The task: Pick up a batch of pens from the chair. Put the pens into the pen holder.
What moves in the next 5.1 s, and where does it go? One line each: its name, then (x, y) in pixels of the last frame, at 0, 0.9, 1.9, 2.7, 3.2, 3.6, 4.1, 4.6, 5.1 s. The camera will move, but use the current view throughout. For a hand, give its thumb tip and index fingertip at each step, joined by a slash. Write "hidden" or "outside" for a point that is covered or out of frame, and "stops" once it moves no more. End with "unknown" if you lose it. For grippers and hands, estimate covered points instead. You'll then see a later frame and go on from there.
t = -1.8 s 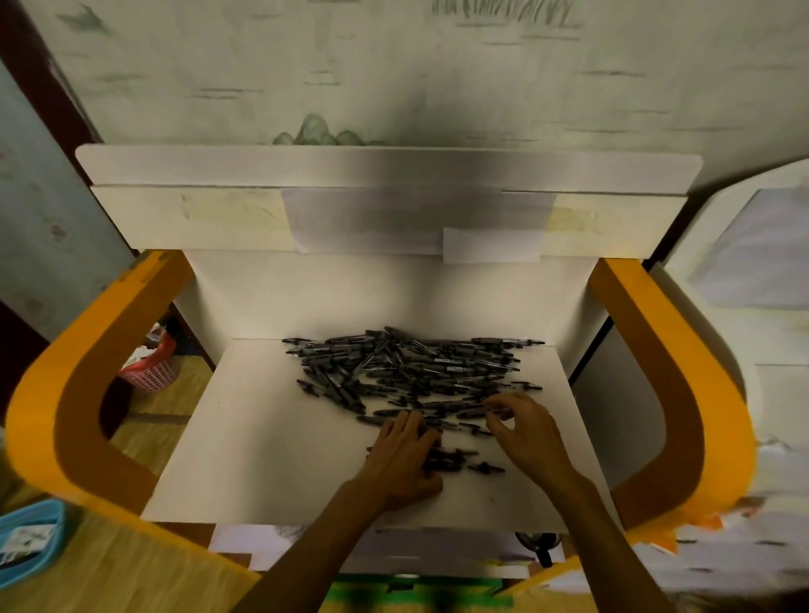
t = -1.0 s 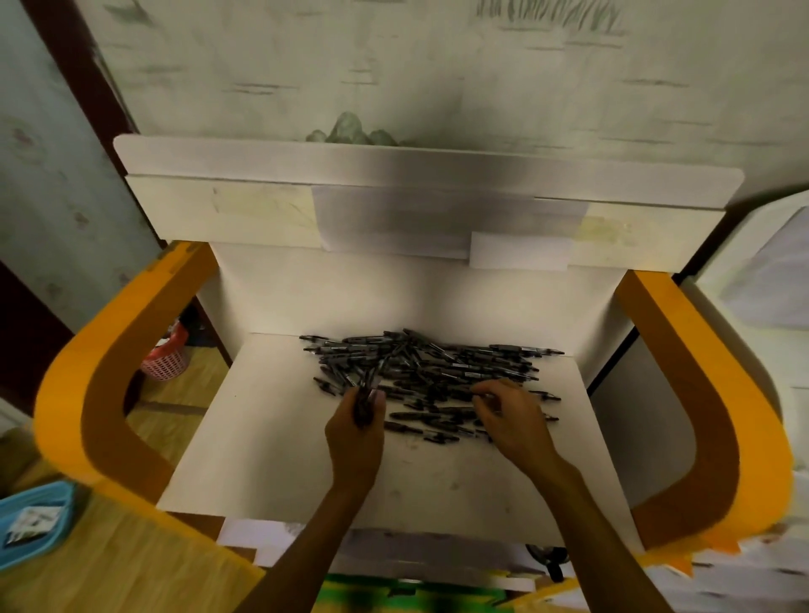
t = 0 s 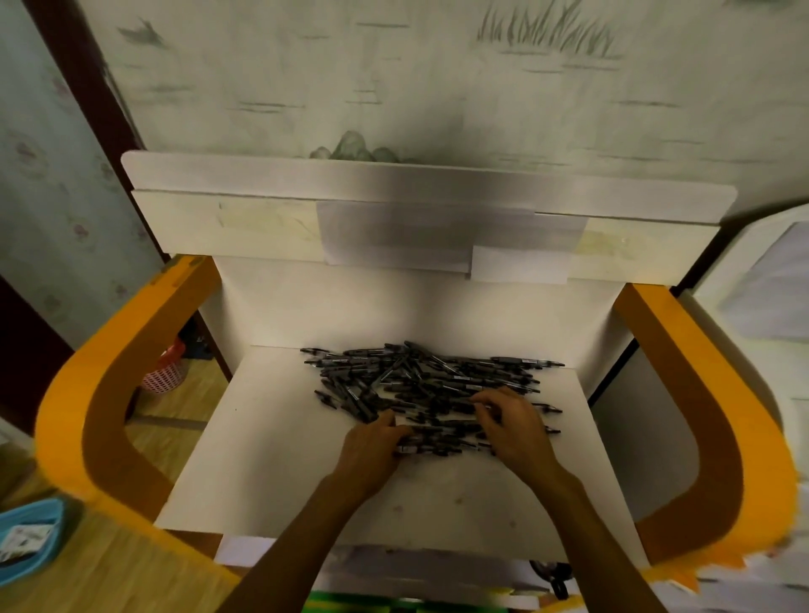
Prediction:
bunch of black pens: (402, 445) (344, 406) (390, 375) (806, 482) outside outside outside outside outside
left hand: (412, 440)/(416, 425) (368, 396)/(364, 414) (406, 389)/(404, 393) outside outside outside outside outside outside
right hand: (478, 405)/(470, 397) (453, 393)/(446, 387) (480, 397)/(471, 389) outside outside outside outside outside outside

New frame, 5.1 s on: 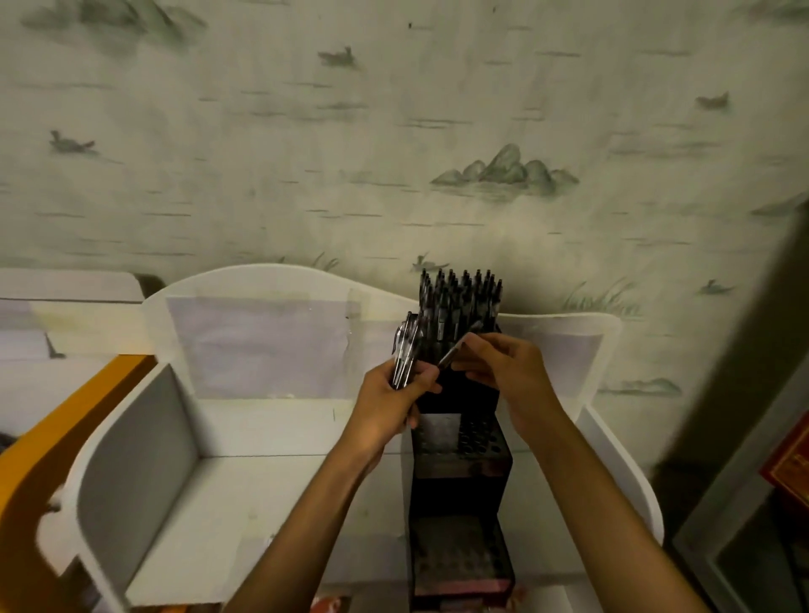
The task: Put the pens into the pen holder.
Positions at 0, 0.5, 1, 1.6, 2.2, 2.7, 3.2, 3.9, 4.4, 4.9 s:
bunch of black pens: (406, 353) (383, 343) (377, 337) (396, 337) (425, 347) (405, 344) (388, 337) (391, 332) (418, 345) (414, 348)
black click pen: (454, 350) (493, 283) (485, 305) hidden hidden hidden hidden hidden hidden hidden
black click pen: hidden hidden hidden (422, 335) (440, 338) (468, 302) (497, 285) (491, 309) hidden hidden
black click pen: hidden hidden hidden hidden hidden hidden hidden (420, 326) (433, 332) (457, 301)
left hand: (430, 367)/(432, 371) (394, 359)/(391, 375) (396, 349)/(399, 363) (415, 349)/(420, 354) (442, 358)/(444, 354) (423, 355)/(427, 358) (398, 346)/(410, 344) (407, 345)/(414, 354) (435, 346)/(442, 347) (420, 356)/(425, 367)
right hand: (469, 336)/(461, 341) (491, 278)/(491, 277) (476, 302)/(477, 300) (465, 324)/(463, 323) (443, 333)/(444, 326) (499, 273)/(496, 275) (504, 273)/(504, 260) (483, 309)/(486, 302) (433, 318)/(434, 315) (468, 287)/(466, 288)

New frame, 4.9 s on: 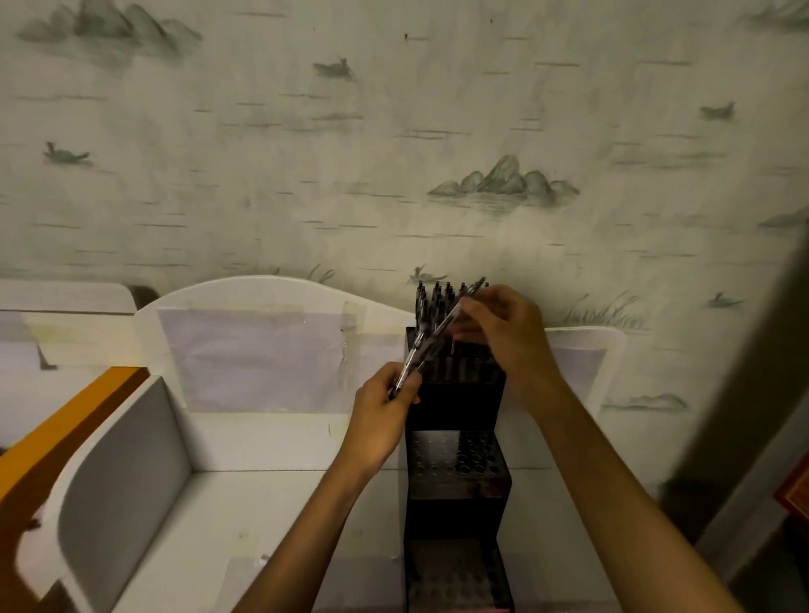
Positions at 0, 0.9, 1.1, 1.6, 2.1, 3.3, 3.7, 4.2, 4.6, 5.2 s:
bunch of black pens: (408, 364) (381, 355) (384, 358) (395, 384) hidden hidden hidden hidden hidden hidden
black click pen: (453, 316) (498, 319) (494, 329) hidden hidden hidden hidden hidden hidden hidden
black click pen: hidden (379, 352) (384, 353) (401, 371) (415, 362) (415, 420) stops
black click pen: hidden (398, 342) (401, 347) (399, 373) (398, 397) (363, 392) (383, 400) (389, 410) (442, 398) (435, 415)
left hand: (414, 372)/(420, 384) (381, 362)/(395, 370) (386, 366)/(399, 372) (404, 385)/(411, 389) (382, 408)/(390, 413) (347, 411)/(357, 413) (366, 413)/(374, 411) (393, 408)/(390, 402) (381, 407)/(378, 389) (388, 419)/(385, 402)
right hand: (464, 301)/(463, 302) (500, 310)/(503, 306) (494, 327)/(494, 324) (419, 349)/(419, 344) (433, 338)/(429, 336) (414, 407)/(418, 407) (423, 388)/(425, 380) (403, 406)/(396, 399) (442, 393)/(445, 386) (434, 409)/(435, 405)

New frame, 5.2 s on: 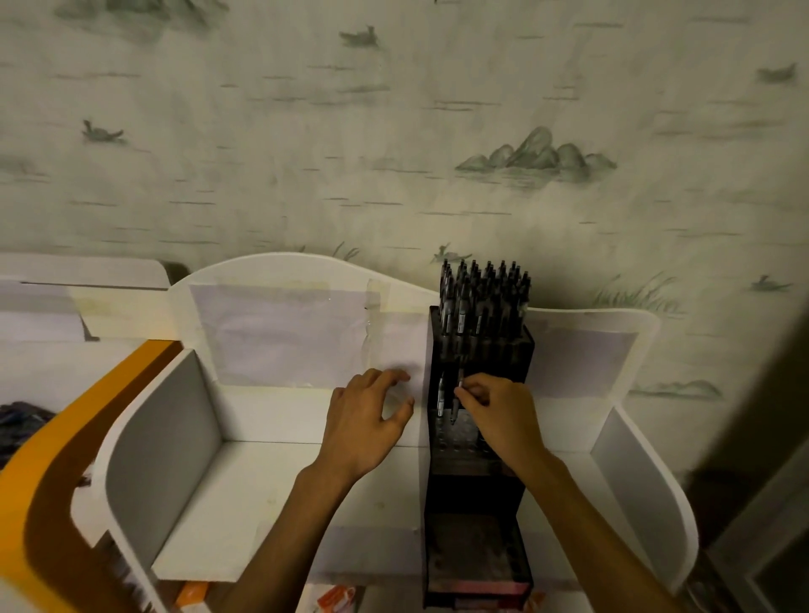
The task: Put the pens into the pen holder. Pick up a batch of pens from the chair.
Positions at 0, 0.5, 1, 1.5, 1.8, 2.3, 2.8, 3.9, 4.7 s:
left hand: (411, 395)/(408, 379) (414, 405)/(411, 387) (353, 426)/(352, 400) (75, 493)/(96, 451) outside outside outside outside outside
right hand: (456, 388)/(457, 384) (459, 410)/(462, 402) (392, 424)/(390, 410) (134, 464)/(139, 441) outside outside outside outside outside

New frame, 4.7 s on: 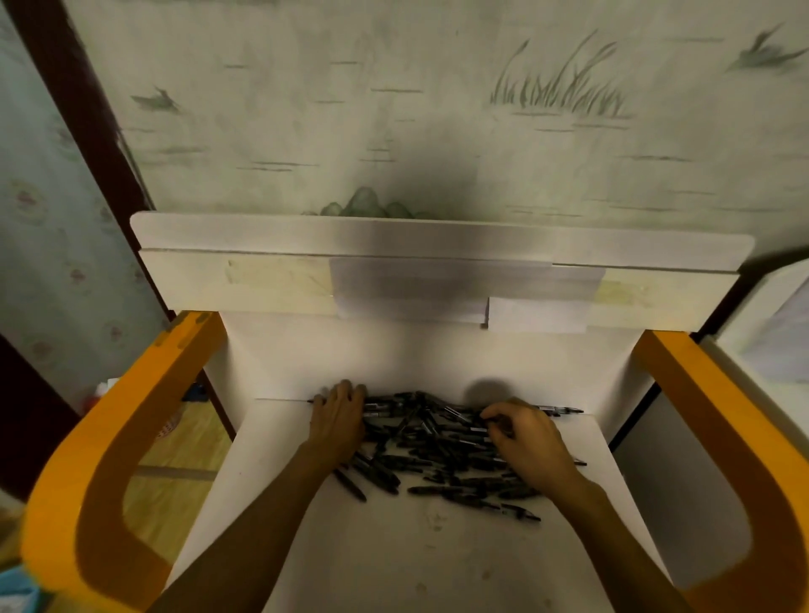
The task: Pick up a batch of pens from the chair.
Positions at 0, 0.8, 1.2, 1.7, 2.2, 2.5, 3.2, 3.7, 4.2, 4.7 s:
bunch of black pens: hidden hidden (347, 477) (361, 468) (365, 464) (355, 452) (332, 441) (346, 469) (355, 476) (401, 423)
left hand: (360, 426)/(360, 395) (335, 472)/(346, 442) (348, 487)/(346, 463) (359, 467)/(372, 441) (362, 451)/(373, 438) (361, 449)/(367, 429) (369, 460)/(346, 470) (377, 479)/(363, 488) (374, 486)/(372, 477) (423, 450)/(414, 449)
right hand: (491, 424)/(480, 414) (467, 421)/(456, 413) (460, 430)/(450, 424) (470, 440)/(458, 434) (471, 445)/(460, 439) (473, 441)/(460, 437) (442, 445)/(430, 440) (443, 452)/(431, 444) (437, 454)/(431, 443) (480, 451)/(472, 434)

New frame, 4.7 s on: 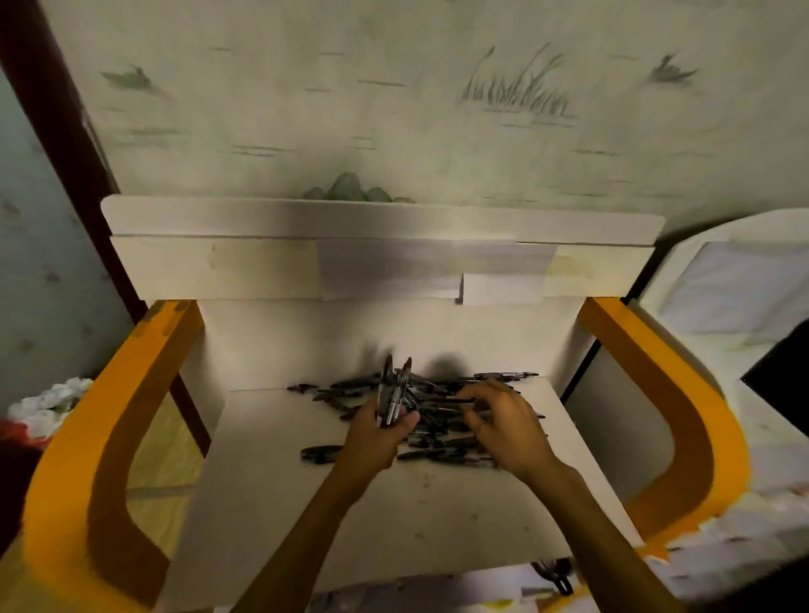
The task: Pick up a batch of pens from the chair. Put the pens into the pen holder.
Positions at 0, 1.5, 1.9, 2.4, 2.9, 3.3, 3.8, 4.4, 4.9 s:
bunch of black pens: (392, 392) outside outside outside outside outside outside outside outside
left hand: (415, 413)/(406, 414) outside outside outside outside outside outside outside outside
right hand: (466, 407)/(457, 395) outside outside outside outside outside outside outside outside

